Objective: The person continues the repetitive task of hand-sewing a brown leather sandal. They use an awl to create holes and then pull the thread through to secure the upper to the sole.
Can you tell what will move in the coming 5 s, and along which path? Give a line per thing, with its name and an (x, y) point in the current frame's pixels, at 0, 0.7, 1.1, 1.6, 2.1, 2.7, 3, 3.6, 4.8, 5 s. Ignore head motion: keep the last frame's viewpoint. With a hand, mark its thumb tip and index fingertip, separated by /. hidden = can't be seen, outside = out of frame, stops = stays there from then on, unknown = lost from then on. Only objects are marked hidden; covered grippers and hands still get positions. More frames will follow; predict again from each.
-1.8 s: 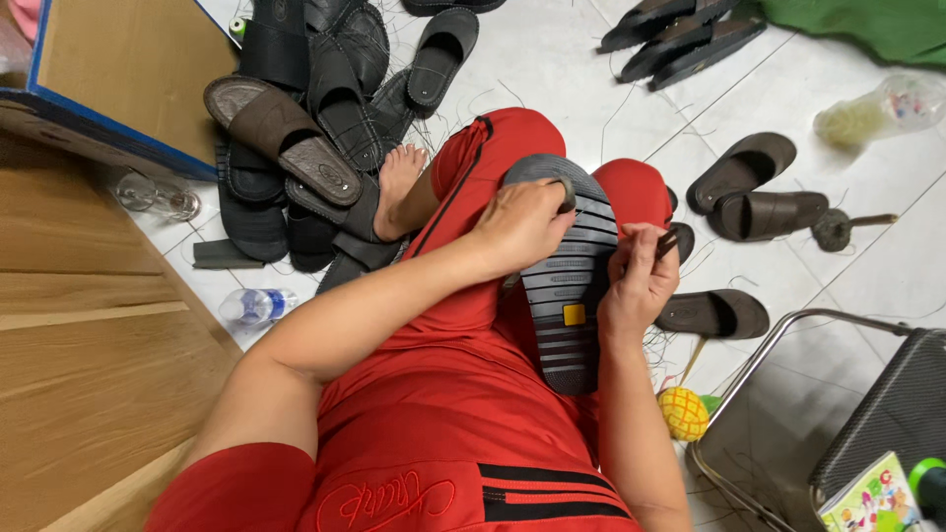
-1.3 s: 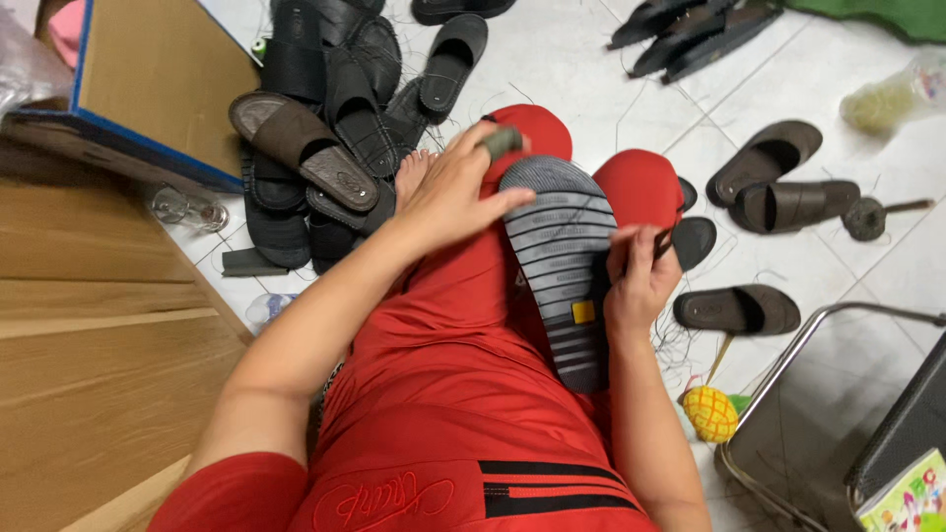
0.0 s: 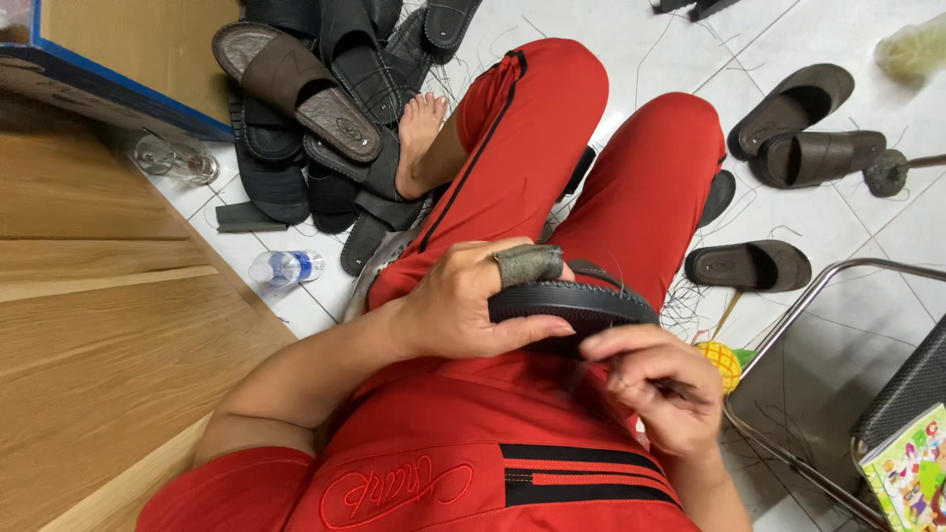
left hand: (567, 332)/(566, 280) (569, 327)/(567, 278) (536, 339)/(556, 307) (527, 314)/(541, 295) (470, 307)/(471, 280) (551, 299)/(543, 281) (562, 299)/(550, 295) (611, 297)/(610, 303) (474, 155)/(460, 110) (421, 132)/(377, 64)
right hand: (630, 387)/(619, 385) (646, 384)/(644, 387) (643, 469)/(633, 472) (658, 373)/(622, 341) (616, 333)/(629, 300) (647, 260)/(641, 233) (646, 328)/(649, 298) (613, 324)/(627, 313) (598, 327)/(667, 280) (601, 305)/(670, 247)

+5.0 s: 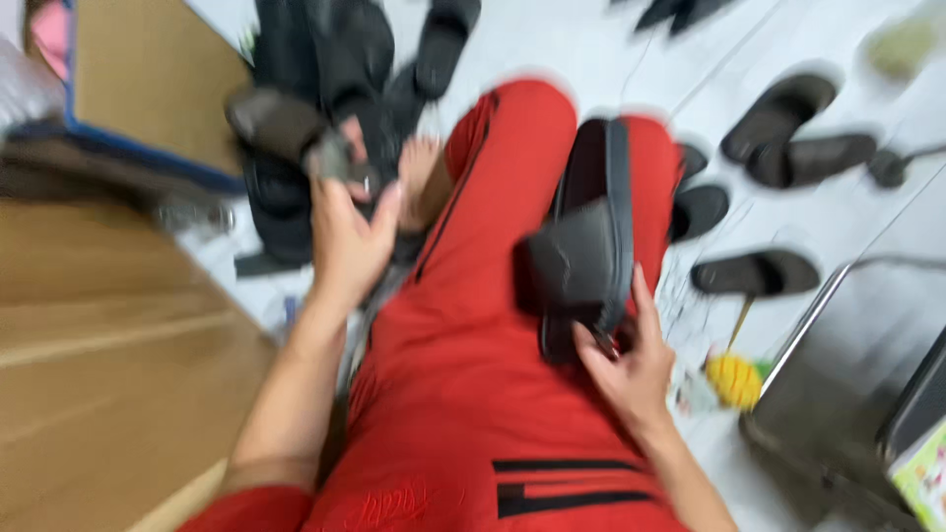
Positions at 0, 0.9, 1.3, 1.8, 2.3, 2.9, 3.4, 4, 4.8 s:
left hand: (400, 192)/(357, 140) (517, 317)/(508, 272) (607, 376)/(588, 340) (614, 328)/(610, 325) (605, 341)/(583, 332) (605, 294)/(609, 292) (414, 232)/(402, 255) (410, 300)/(387, 243) (287, 229)/(305, 213)
right hand: (582, 335)/(641, 276) (660, 316)/(660, 312) (630, 310)/(635, 328) (634, 362)/(647, 340) (612, 356)/(623, 344) (647, 342)/(649, 334) (685, 314)/(657, 293) (694, 342)/(725, 325) (660, 293)/(616, 284)

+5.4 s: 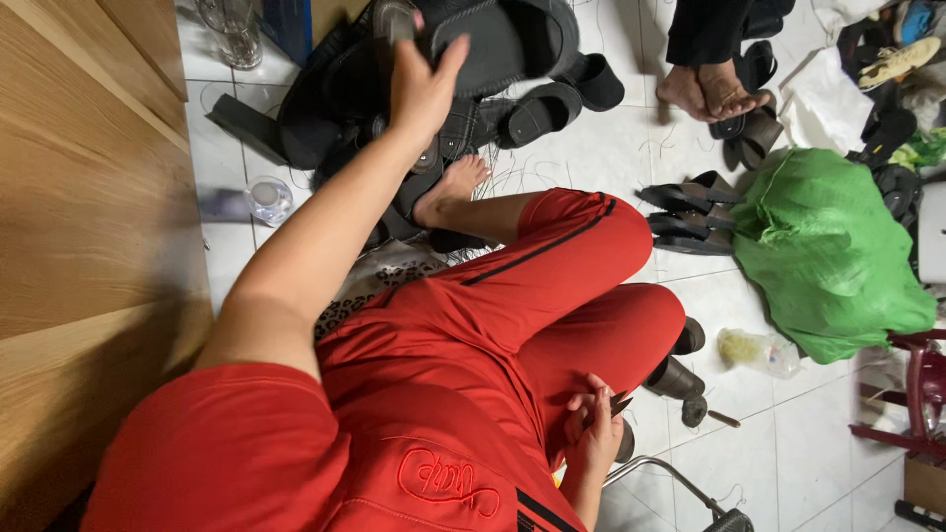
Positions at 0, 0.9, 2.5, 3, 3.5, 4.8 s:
left hand: (458, 52)/(427, 42) (580, 364)/(562, 370) unknown
right hand: (609, 397)/(588, 383) (581, 371)/(549, 392) unknown

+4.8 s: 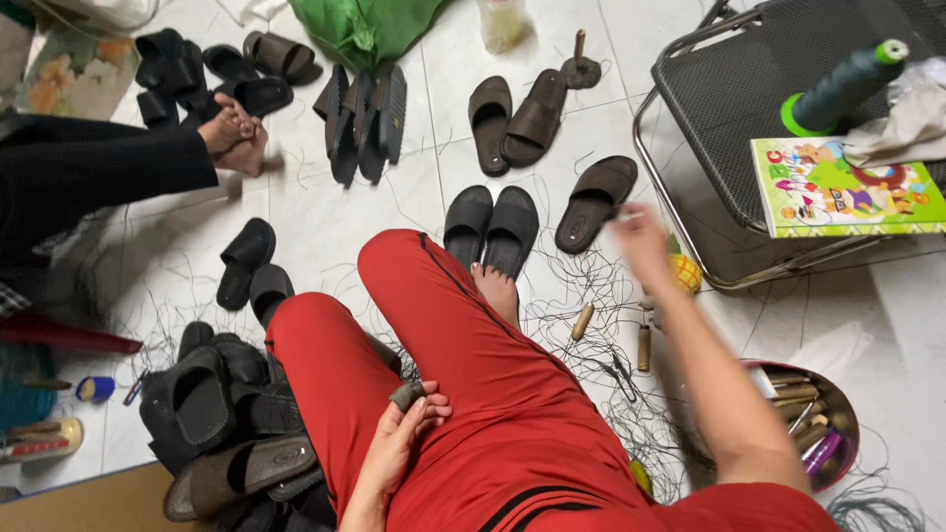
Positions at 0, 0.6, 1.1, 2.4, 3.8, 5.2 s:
left hand: (421, 409)/(434, 393) (421, 414)/(432, 400) (420, 409)/(429, 402) (418, 409)/(426, 401) (341, 416)/(345, 409) (277, 397)/(266, 388)
right hand: (608, 235)/(617, 217) (611, 302)/(613, 299) (578, 319)/(598, 321) (758, 462)/(759, 463) (688, 383)/(699, 386) (605, 275)/(610, 272)

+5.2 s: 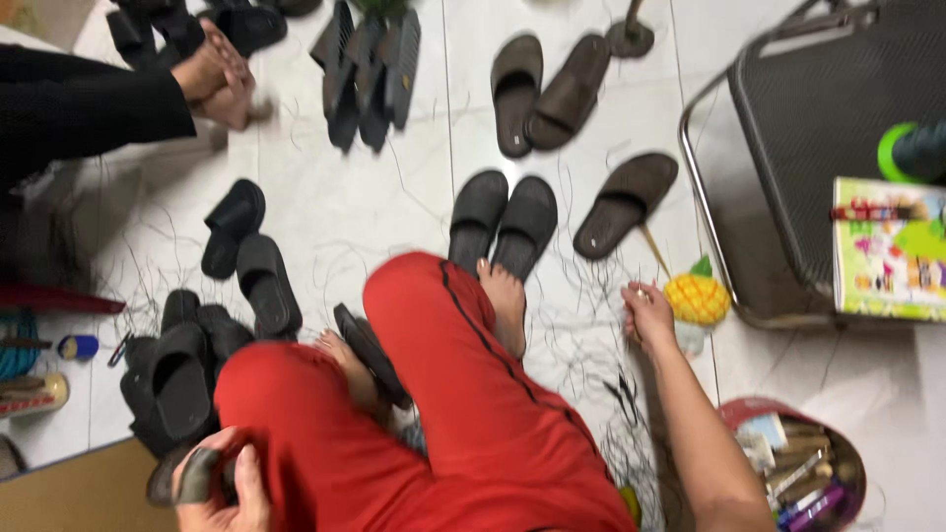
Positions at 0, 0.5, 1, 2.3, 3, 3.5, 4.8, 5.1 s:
right hand: (624, 294)/(629, 291) (606, 173)/(612, 159) (647, 73)/(651, 72) outside (507, 179)/(502, 194) (564, 223)/(564, 236) (560, 214)/(562, 236) (575, 225)/(572, 237)

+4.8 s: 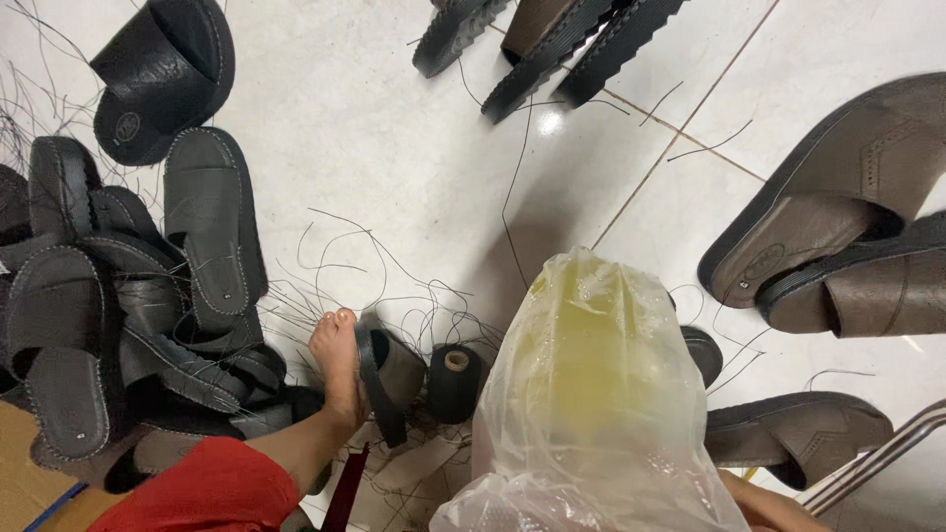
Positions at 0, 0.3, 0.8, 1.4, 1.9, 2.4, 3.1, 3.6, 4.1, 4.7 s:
left hand: (338, 331)/(343, 335) (342, 327)/(344, 337) (342, 326)/(345, 340) (348, 317)/(347, 325) (344, 318)/(352, 329) (336, 318)/(340, 308) (514, 16)/outside (476, 287)/(502, 238) (414, 334)/(419, 317) (414, 360)/(409, 284)
right hand: (721, 526)/(684, 470) (721, 519)/(694, 469) (714, 521)/(678, 474) outside/(697, 493) outside outside (560, 14)/outside (559, 217)/(533, 200) (671, 210)/(638, 186) outside

